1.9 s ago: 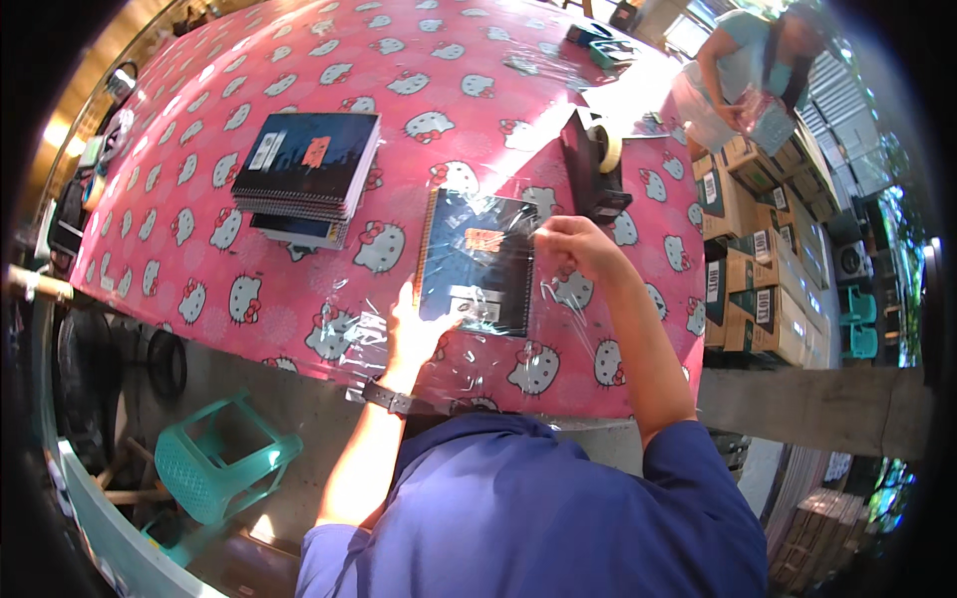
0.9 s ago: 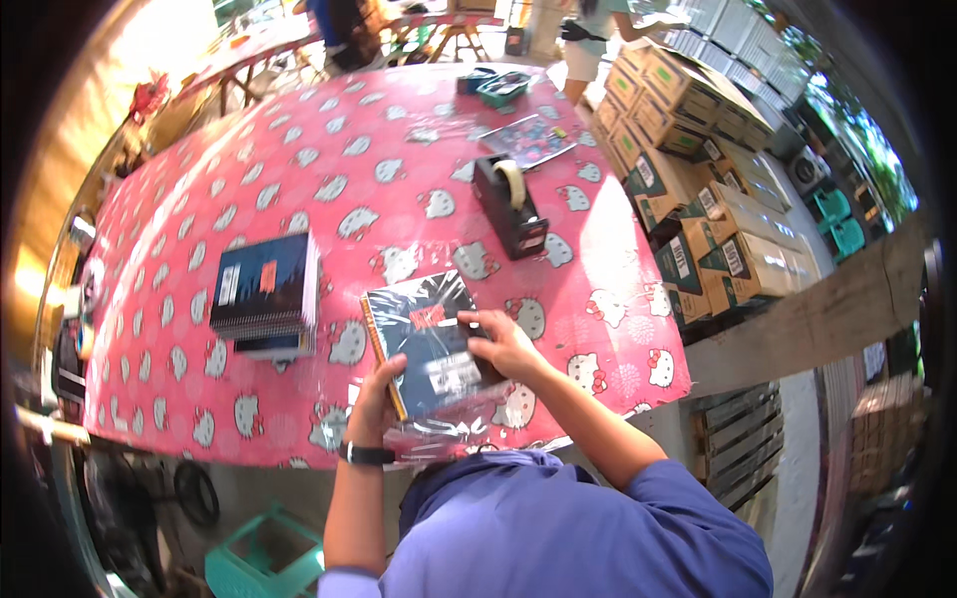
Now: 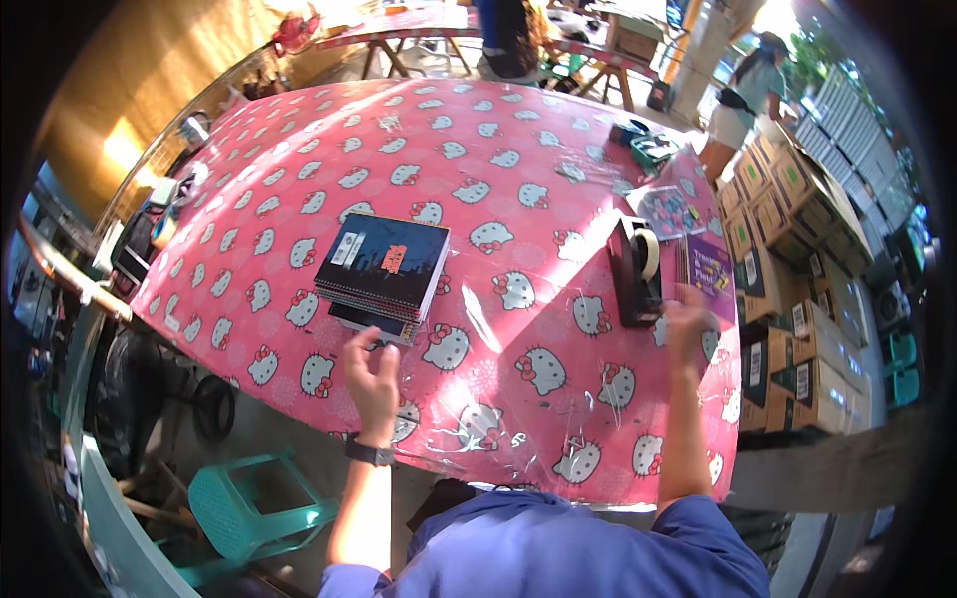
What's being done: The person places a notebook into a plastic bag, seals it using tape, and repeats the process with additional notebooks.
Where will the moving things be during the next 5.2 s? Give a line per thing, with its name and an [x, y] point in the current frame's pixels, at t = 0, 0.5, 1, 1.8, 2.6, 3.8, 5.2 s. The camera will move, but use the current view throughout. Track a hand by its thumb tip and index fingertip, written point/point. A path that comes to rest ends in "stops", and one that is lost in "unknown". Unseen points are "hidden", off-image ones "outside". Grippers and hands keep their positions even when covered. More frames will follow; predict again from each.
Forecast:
stack of spiral notebooks: [383, 265] [383, 265] [383, 265] [383, 265] [421, 326] [525, 391] [521, 386]
clear plastic wrapping sheet: [486, 411] [494, 403] [499, 411] [491, 397] [491, 397] [491, 397] [498, 385]
left hand: [402, 350]/[384, 328] [469, 422]/[453, 378] [430, 414]/[417, 376] [384, 453]/[371, 386] [393, 337]/[401, 327] [506, 380]/[502, 384] [509, 397]/[474, 340]
right hand: [662, 311]/[669, 298] [509, 370]/[515, 342] [568, 405]/[591, 368] [627, 505]/[650, 429] [464, 362]/[475, 356] [626, 403]/[638, 395] [551, 389]/[564, 379]

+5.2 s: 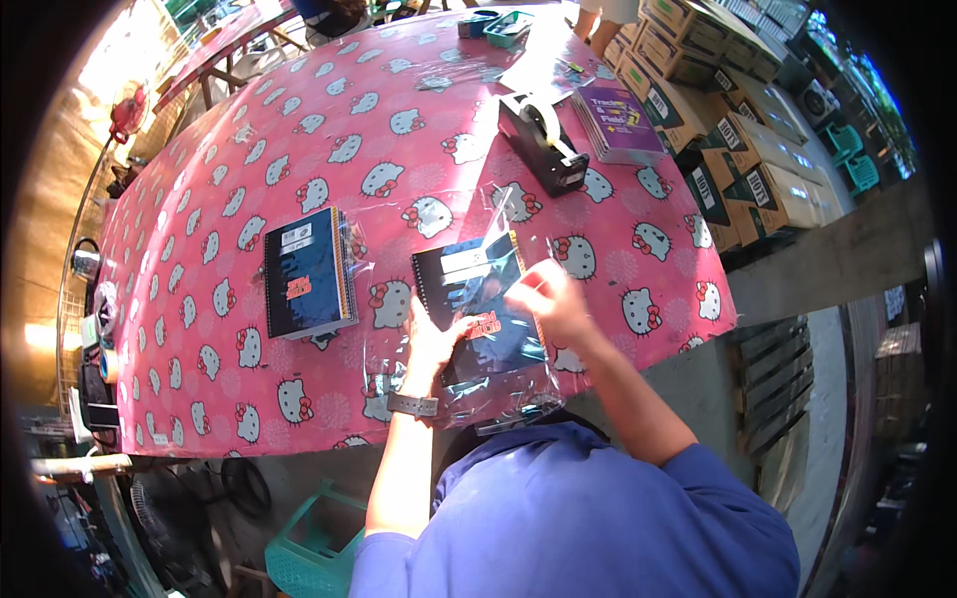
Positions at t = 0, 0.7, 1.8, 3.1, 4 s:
left hand: [475, 323]/[414, 286] [451, 318]/[425, 298] [463, 322]/[428, 302] [443, 307]/[439, 300] [404, 378]/[400, 363]
right hand: [508, 295]/[518, 279] [531, 284]/[541, 258] [507, 321]/[529, 287] [479, 343]/[479, 291] [463, 330]/[467, 283]

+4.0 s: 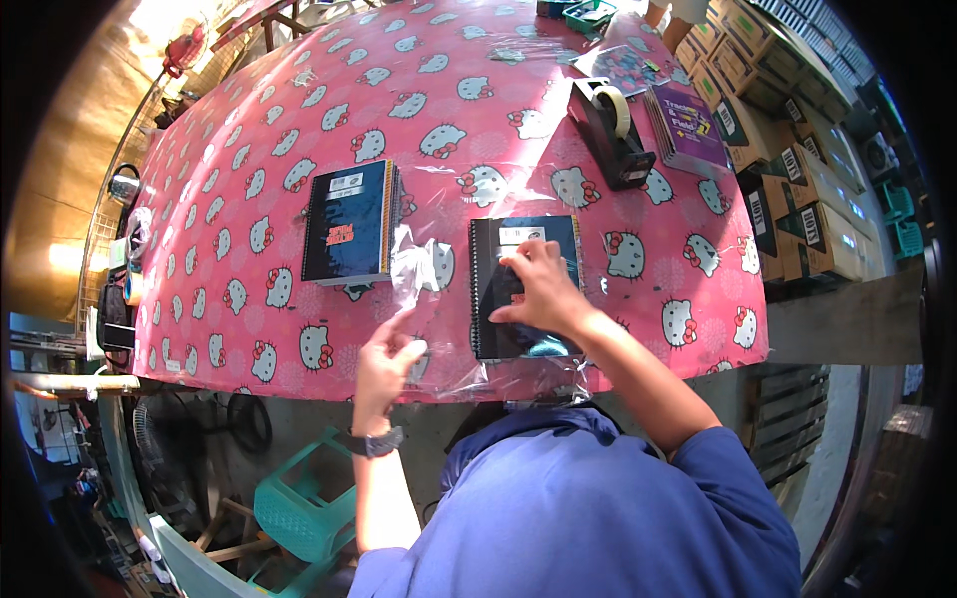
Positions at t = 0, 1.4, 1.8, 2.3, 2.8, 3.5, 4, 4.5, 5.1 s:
stack of spiral notebooks: [525, 287] [519, 291] [525, 290] [524, 289] [524, 289] [532, 287] [531, 289] [530, 291] [533, 258]
clear plastic wrapping sheet: [493, 292] [512, 289] [517, 296] [525, 298] [527, 296] [532, 294] [532, 295] [532, 296] [535, 236]
left hand: [429, 346]/[427, 330] [493, 222]/[491, 193] [483, 379]/[489, 357] [488, 310]/[479, 251] [515, 308]/[510, 258] [532, 305]/[522, 252] unknown
right hand: [496, 306]/[508, 260] [516, 277]/[519, 281] [523, 277]/[518, 278] [542, 326]/[538, 248] [508, 319]/[509, 246] [642, 135]/[652, 133] [651, 182]/[658, 177] [524, 269]/[543, 250] [598, 298]/[602, 228]

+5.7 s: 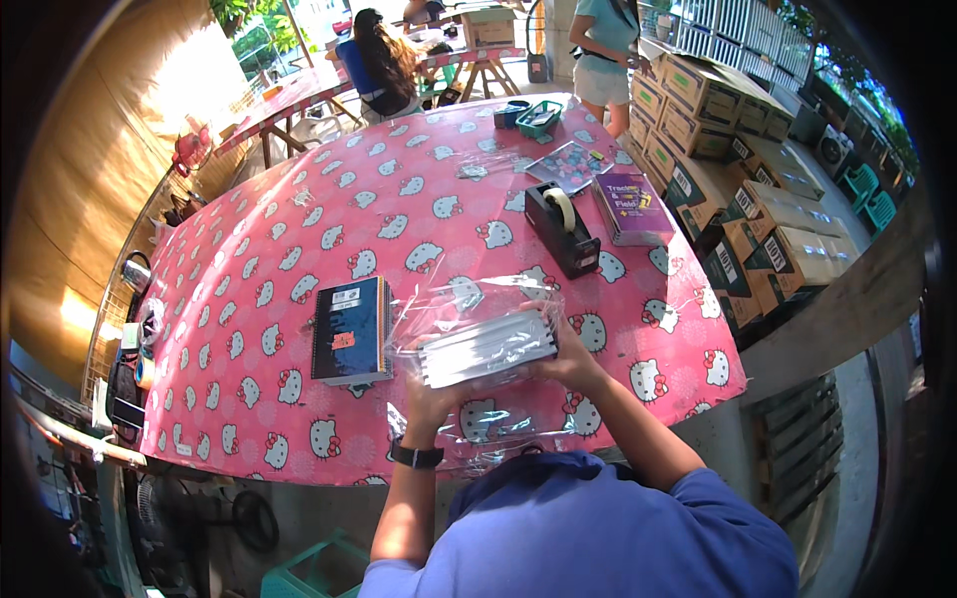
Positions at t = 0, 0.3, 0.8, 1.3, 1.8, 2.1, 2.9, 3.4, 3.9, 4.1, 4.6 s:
stack of spiral notebooks: [487, 351] [483, 355] [483, 355] [488, 351] [493, 351] [495, 358] [485, 361] [471, 362] [478, 357] [471, 362] [499, 352]
left hand: [478, 381]/[447, 341] [374, 357]/[381, 301] [388, 301]/[381, 279] [535, 399]/[507, 347] [464, 381]/[473, 351] [449, 361]/[444, 355] [419, 323]/[411, 281] [414, 292]/[397, 264] [395, 330]/[403, 297] [413, 273]/[421, 273] [497, 383]/[490, 382]
right hand: [518, 376]/[523, 307] [545, 348]/[551, 286] [586, 295]/[579, 294] [521, 342]/[519, 315] [541, 283]/[533, 275] [526, 264]/[526, 250] [547, 364]/[536, 348] [494, 400]/[492, 376] [525, 387]/[519, 385] [525, 395]/[518, 393] [571, 308]/[572, 295]

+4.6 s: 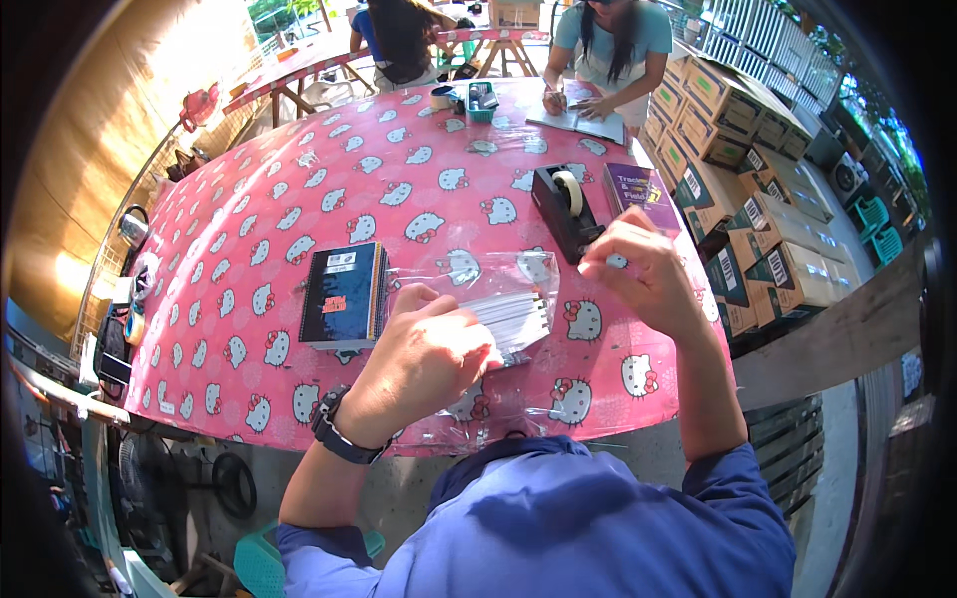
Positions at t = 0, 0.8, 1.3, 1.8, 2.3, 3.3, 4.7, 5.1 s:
stack of spiral notebooks: [498, 329] [479, 332] [482, 345] [475, 341] [500, 330] [495, 328] [478, 340] [480, 334]
clear plastic wrapping sheet: [490, 299] [479, 315] [477, 314] [470, 323] [493, 307] [488, 306] [476, 321] [477, 317]
left hand: [492, 361]/[484, 360] [464, 239]/[469, 241] [481, 333]/[466, 324] [475, 411]/[465, 338] [475, 408]/[491, 335] [463, 403]/[487, 340] [448, 338]/[438, 280] [446, 326]/[439, 283]
right hand: [576, 293]/[578, 280] [534, 382]/[513, 345] [525, 385]/[484, 344] [543, 387]/[484, 355] [603, 217]/[609, 224] [528, 324]/[548, 287] [491, 332]/[478, 310] [502, 311]/[469, 305]

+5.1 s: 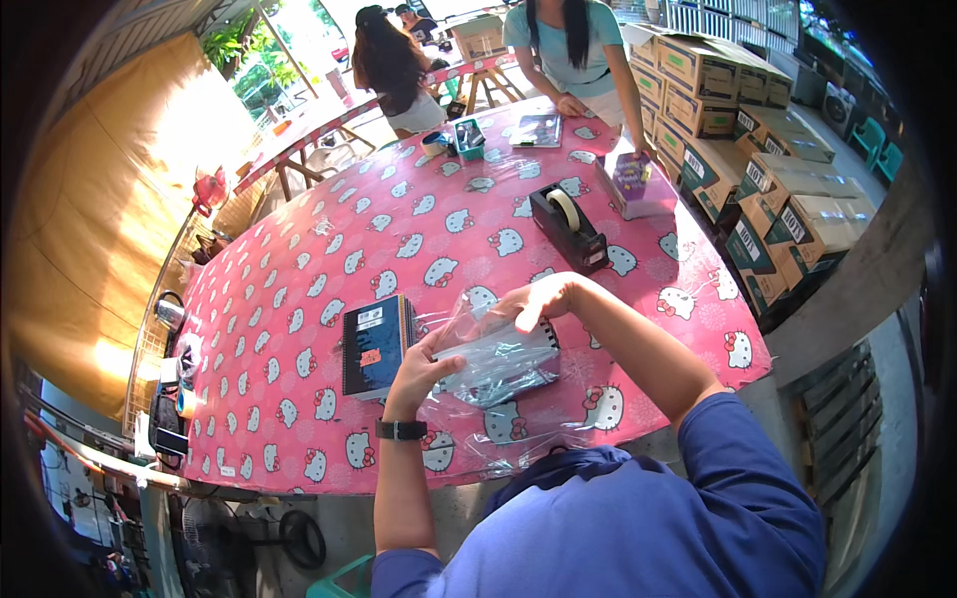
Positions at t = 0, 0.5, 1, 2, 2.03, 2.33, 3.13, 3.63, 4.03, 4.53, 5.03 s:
stack of spiral notebooks: [496, 363] [497, 361] [506, 360] [493, 356] [492, 356] [490, 364] [489, 351] [490, 348] [492, 351] [507, 345] [520, 307]
clear plastic wrapping sheet: [490, 348] [491, 347] [500, 350] [487, 344] [487, 345] [489, 360] [489, 348] [490, 348] [492, 351] [507, 345] [522, 301]
left hand: [463, 362]/[454, 324] [466, 352]/[465, 331] [470, 361]/[453, 315] [473, 398]/[455, 327] [469, 411]/[444, 322] [489, 389]/[483, 365] [544, 373]/[511, 334] [557, 381]/[521, 322] [556, 390]/[524, 323] [515, 370]/[510, 302] [464, 377]/[437, 320]
right hand: [507, 338]/[482, 339] [517, 339]/[506, 309] [515, 309]/[501, 337] [530, 385]/[494, 307] [535, 395]/[501, 311] [512, 366]/[499, 341] [474, 325]/[481, 329] [587, 234]/[592, 238] [535, 271]/[543, 278] [523, 325]/[529, 322] [565, 297]/[551, 281]

